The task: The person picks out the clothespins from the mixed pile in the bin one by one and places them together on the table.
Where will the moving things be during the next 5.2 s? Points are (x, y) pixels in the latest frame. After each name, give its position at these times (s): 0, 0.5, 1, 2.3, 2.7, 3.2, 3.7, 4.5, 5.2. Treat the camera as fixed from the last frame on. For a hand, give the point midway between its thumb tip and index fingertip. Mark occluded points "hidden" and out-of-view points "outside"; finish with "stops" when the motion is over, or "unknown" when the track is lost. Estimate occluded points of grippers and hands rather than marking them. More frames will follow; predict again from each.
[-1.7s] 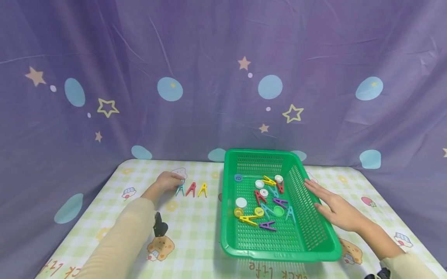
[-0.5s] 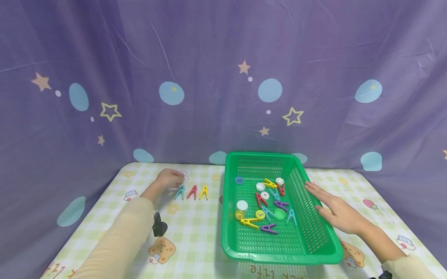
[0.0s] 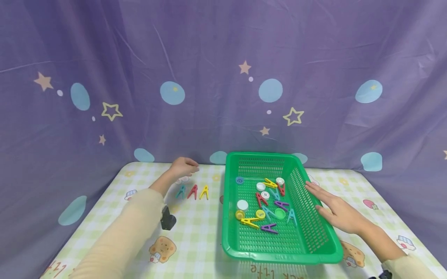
yellow clothespin: (270, 184) (270, 184) (270, 184) (275, 185) (271, 188) (267, 190) (265, 189) (259, 183) (249, 183)
left hand: (194, 167) (218, 163) (244, 161) (269, 182) (265, 187) (258, 188) (257, 185) (255, 184) (247, 182)

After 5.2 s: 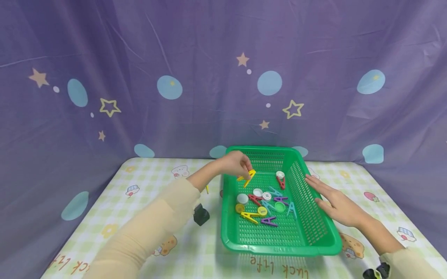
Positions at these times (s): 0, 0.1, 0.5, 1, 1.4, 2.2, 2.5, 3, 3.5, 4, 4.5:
yellow clothespin: (248, 177) (244, 177) (229, 178) (208, 178) (195, 181) (176, 184) (172, 185) stops
left hand: (246, 176) (242, 176) (226, 176) (206, 176) (192, 177) (173, 181) (168, 183) (166, 182) (165, 181) stops

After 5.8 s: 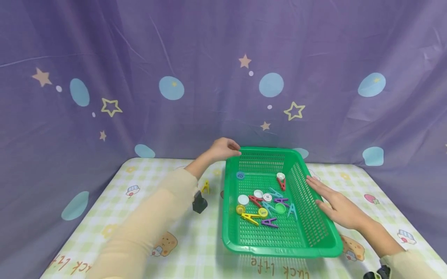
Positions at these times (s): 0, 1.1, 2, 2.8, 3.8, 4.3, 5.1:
light blue clothespin: (277, 194) (277, 194) (277, 194) (275, 193) (264, 190) (245, 185) (216, 184)
left hand: (235, 152) (274, 178) (273, 193) (267, 191) (257, 191) (239, 187) (209, 183)

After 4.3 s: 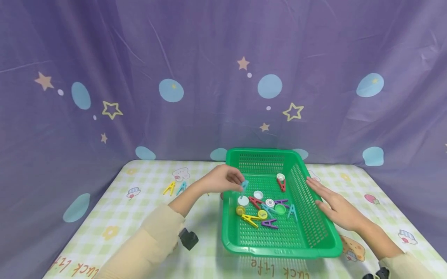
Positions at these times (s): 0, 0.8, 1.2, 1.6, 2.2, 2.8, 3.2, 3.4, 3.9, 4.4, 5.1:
light blue clothespin: (244, 185) (215, 185) (207, 192) (205, 202) stops
left hand: (239, 187) (209, 184) (200, 191) (199, 200) (198, 201) (198, 198) (205, 180) (215, 170) (246, 164) (258, 181) unknown

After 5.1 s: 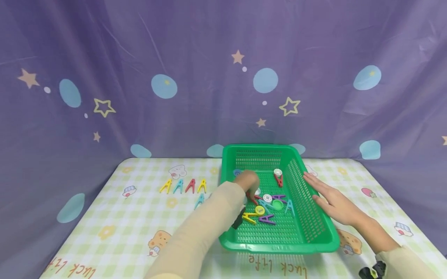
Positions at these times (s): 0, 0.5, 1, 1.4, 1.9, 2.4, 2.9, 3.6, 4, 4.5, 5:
red clothespin: (256, 193) (259, 191) (259, 192) (259, 194) (262, 190) (246, 188) (220, 188) (194, 195) (188, 199) stops

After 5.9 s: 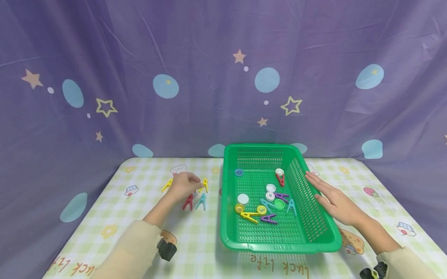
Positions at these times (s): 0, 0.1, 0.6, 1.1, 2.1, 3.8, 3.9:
left hand: (196, 184) (199, 181) (216, 170) (235, 167) (261, 187) unknown

